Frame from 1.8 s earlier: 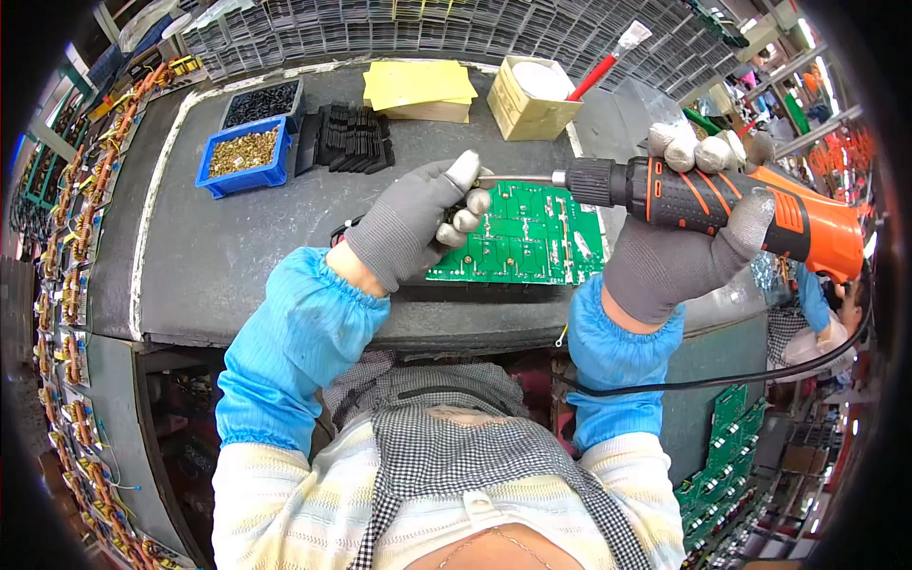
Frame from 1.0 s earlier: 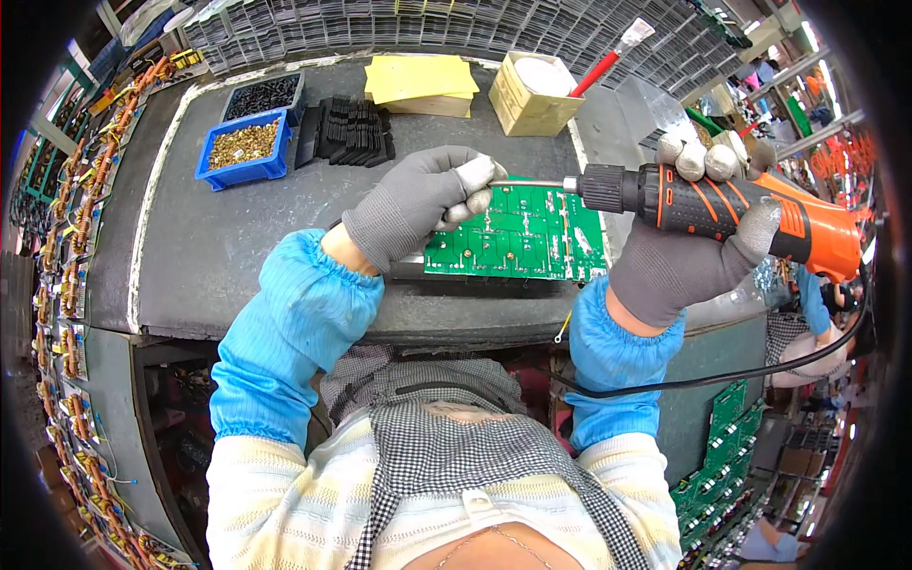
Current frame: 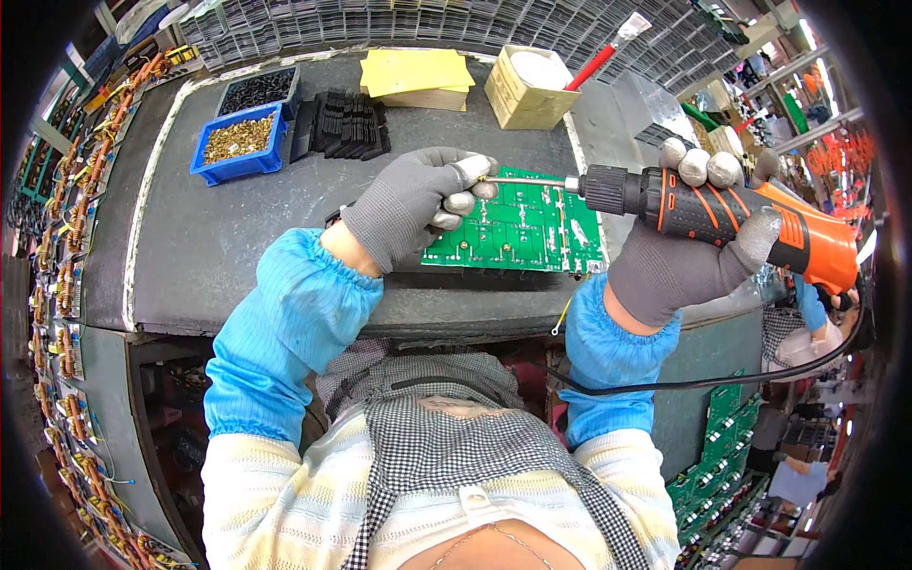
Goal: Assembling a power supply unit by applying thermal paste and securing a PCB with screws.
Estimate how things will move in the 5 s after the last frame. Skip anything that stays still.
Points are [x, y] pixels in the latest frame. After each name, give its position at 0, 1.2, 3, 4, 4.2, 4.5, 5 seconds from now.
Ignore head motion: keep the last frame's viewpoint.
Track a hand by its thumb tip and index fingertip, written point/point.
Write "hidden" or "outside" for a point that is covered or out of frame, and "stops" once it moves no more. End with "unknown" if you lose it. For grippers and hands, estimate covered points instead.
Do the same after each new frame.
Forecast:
orange and black electric screwdriver: [720, 214] [673, 135] [787, 320] [687, 359] stops
green circuit board with aluminum heat sinks: [510, 224] [510, 224] [510, 224] [525, 223] [520, 221] [516, 221] [481, 249]
left hand: [481, 161]/[491, 173] [335, 119]/[296, 73] [205, 151]/[193, 130] [354, 246]/[379, 172] [359, 249]/[381, 173] [343, 241]/[369, 174] [345, 250]/[364, 229]
right hand: [779, 259]/[769, 155] [663, 113]/[661, 86] [713, 297]/[741, 243] [600, 275]/[607, 254] [560, 247]/[570, 213] [558, 245]/[566, 223] [550, 228]/[549, 245]

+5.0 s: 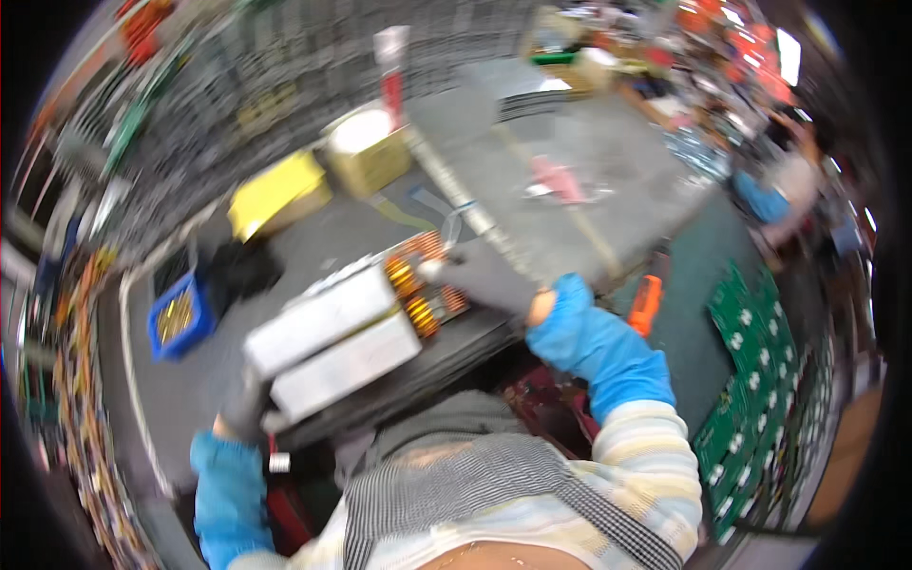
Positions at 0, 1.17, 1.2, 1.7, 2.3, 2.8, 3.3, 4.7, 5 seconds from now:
green circuit board with aluminum heat sinks: [356, 331] [362, 312] [361, 312] [387, 293] [376, 311] [378, 309] [382, 316] [340, 263] [340, 262]
red-handled brush: [392, 88] [404, 93] [408, 95] [482, 65] [466, 91] [424, 135] [433, 157] [315, 184] [358, 162]
left hand: [278, 376]/[291, 350] [324, 409]/[305, 382] [322, 409]/[303, 382] [345, 393]/[335, 347] [338, 398]/[327, 349] [338, 385]/[309, 328] [344, 391]/[330, 351] [304, 311]/[325, 334] [300, 310]/[326, 332]
right hand: [427, 271]/[445, 281] [395, 133]/[389, 121] [402, 132]/[394, 121] [467, 66]/[464, 40] [420, 110]/[419, 105] [394, 157]/[399, 145] [406, 168]/[404, 149] [268, 248]/[276, 227] [302, 223]/[309, 208]

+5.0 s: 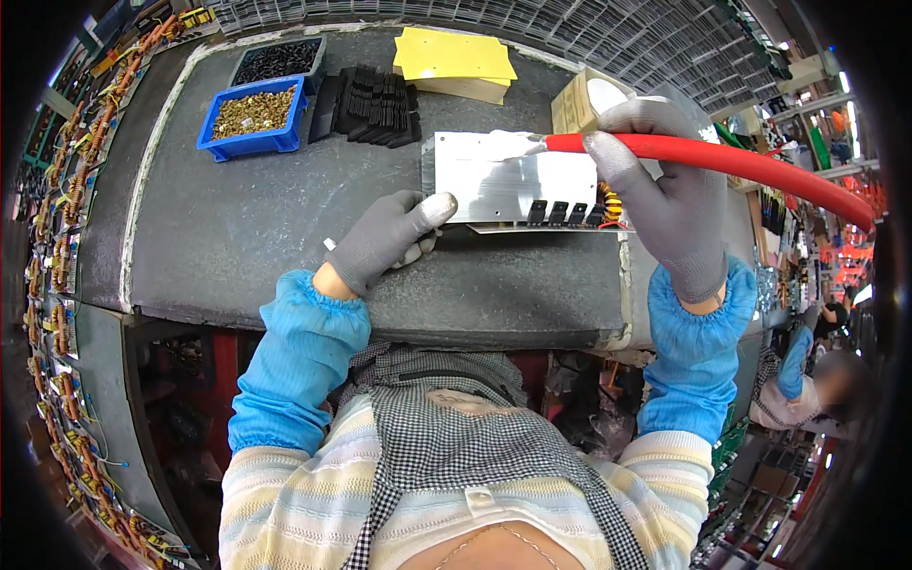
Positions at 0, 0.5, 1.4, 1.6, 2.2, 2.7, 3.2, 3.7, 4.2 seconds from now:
red-handled brush: [691, 152] [667, 146] [680, 153] [697, 162] [724, 187] [732, 190] [719, 191] [727, 205] [738, 209]
right hand: [593, 142]/[601, 132] [569, 139]/[573, 123] [571, 144]/[580, 129] [605, 147]/[607, 142] [674, 162]/[667, 154] [676, 167]/[673, 164] [655, 171]/[655, 161] [672, 180]/[668, 172] [681, 184]/[681, 177]

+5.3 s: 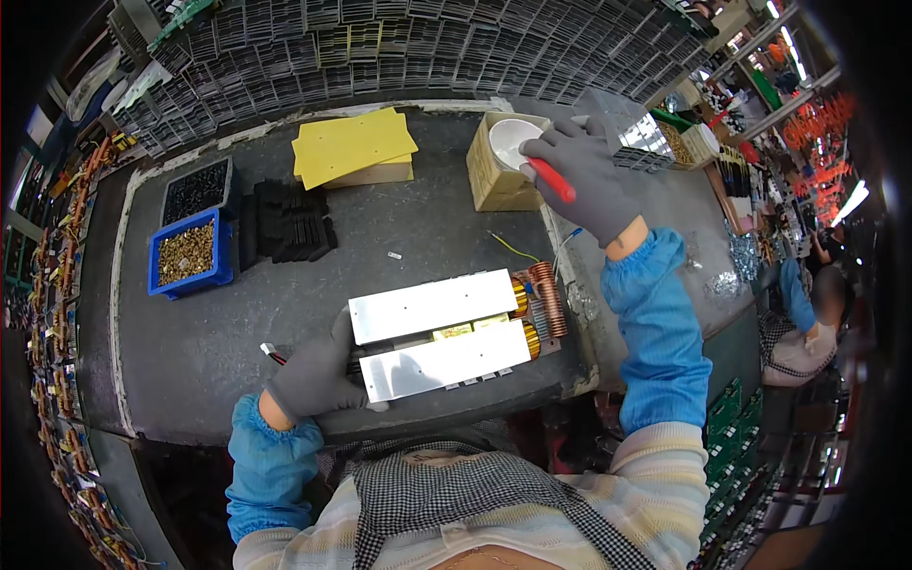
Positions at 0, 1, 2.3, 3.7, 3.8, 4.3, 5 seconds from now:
green circuit board with aluminum heat sinks: [453, 329] [472, 360] [473, 356] [470, 356] stops
red-handled brush: [546, 174] [529, 241] [524, 227] [672, 169] [664, 191] [615, 235] [608, 246]
left hand: [386, 410]/[363, 313] [377, 378]/[367, 308] [376, 374]/[364, 305] [375, 373]/[359, 311] [376, 372]/[362, 311] [374, 381]/[352, 317] [371, 373]/[354, 313]
right hand: [533, 165]/[530, 153] [499, 251]/[485, 244] [504, 234]/[486, 234] [654, 170]/[645, 155] [685, 179]/[664, 165] [601, 231]/[587, 234] [598, 234]/[583, 240]

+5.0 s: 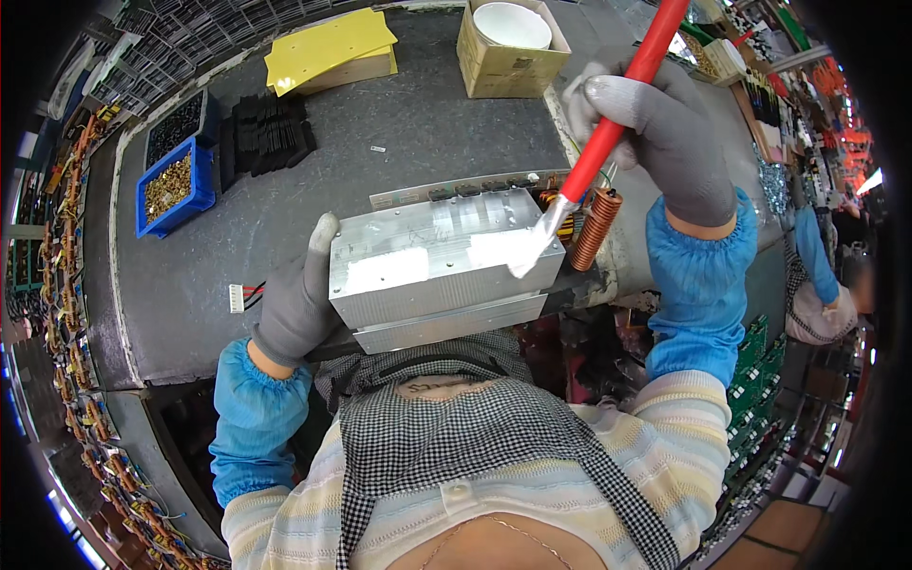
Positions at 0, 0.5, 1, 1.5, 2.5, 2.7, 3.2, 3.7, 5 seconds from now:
green circuit board with aluminum heat sinks: [459, 259] [460, 259] [458, 259] [458, 251] [450, 208] [447, 199] [436, 200] [439, 200] [447, 148]
red-handled brush: [617, 117] [608, 96] [656, 106] [670, 101] outside [611, 1] [597, 5] stops
left hand: [359, 282]/[328, 213] [366, 294]/[336, 219] [364, 288]/[330, 214] [365, 283]/[330, 205] [373, 294]/[359, 188] [369, 296]/[360, 197] [364, 289]/[355, 206] [361, 297]/[360, 203] [349, 191]/[362, 204]
right hand: [597, 87]/[582, 101] [584, 83]/[567, 101] [639, 73]/[611, 85] [643, 87]/[620, 90] [619, 5]/outside [570, 42]/[558, 29] [672, 116]/[669, 113] [664, 176]/[665, 161] [513, 87]/[504, 66]

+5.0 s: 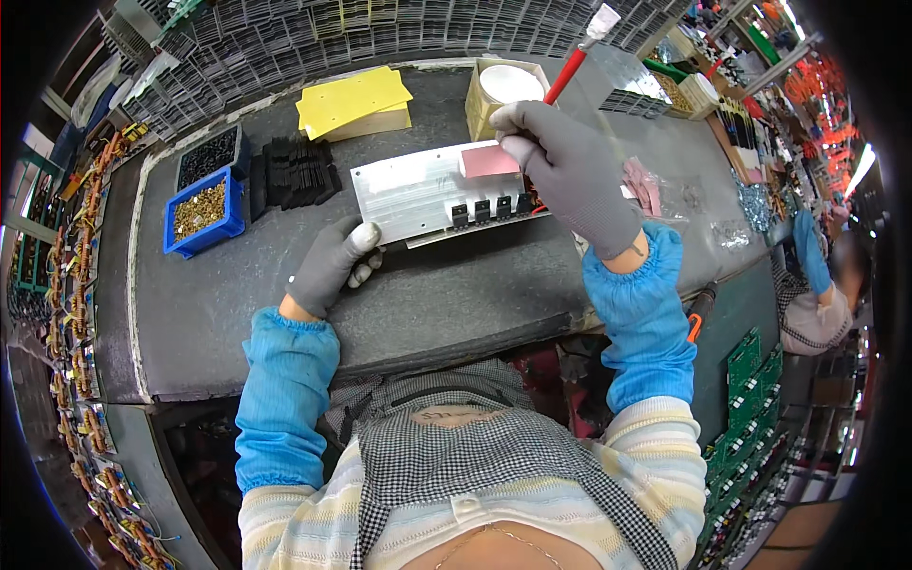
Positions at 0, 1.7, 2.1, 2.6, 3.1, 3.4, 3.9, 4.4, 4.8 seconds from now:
green circuit board with aluminum heat sinks: [456, 191] [450, 196] [452, 197] [453, 195] [450, 197] [453, 199] [452, 198] [450, 200] [439, 203]
pink thermal pad: [489, 161] [484, 161] [487, 161] [468, 161] [463, 162] [466, 163] [466, 163] hidden hidden
pink thermal pad: hidden hidden hidden hidden hidden hidden [675, 179] [437, 187] [398, 183]
right hand: [511, 137]/[503, 122] [500, 220]/[490, 180] [501, 211]/[499, 176] [670, 188]/[671, 175] [664, 202]/[667, 188] [660, 211]/[660, 197] [688, 188]/[688, 166] [471, 166]/[446, 147] [411, 161]/[400, 147]

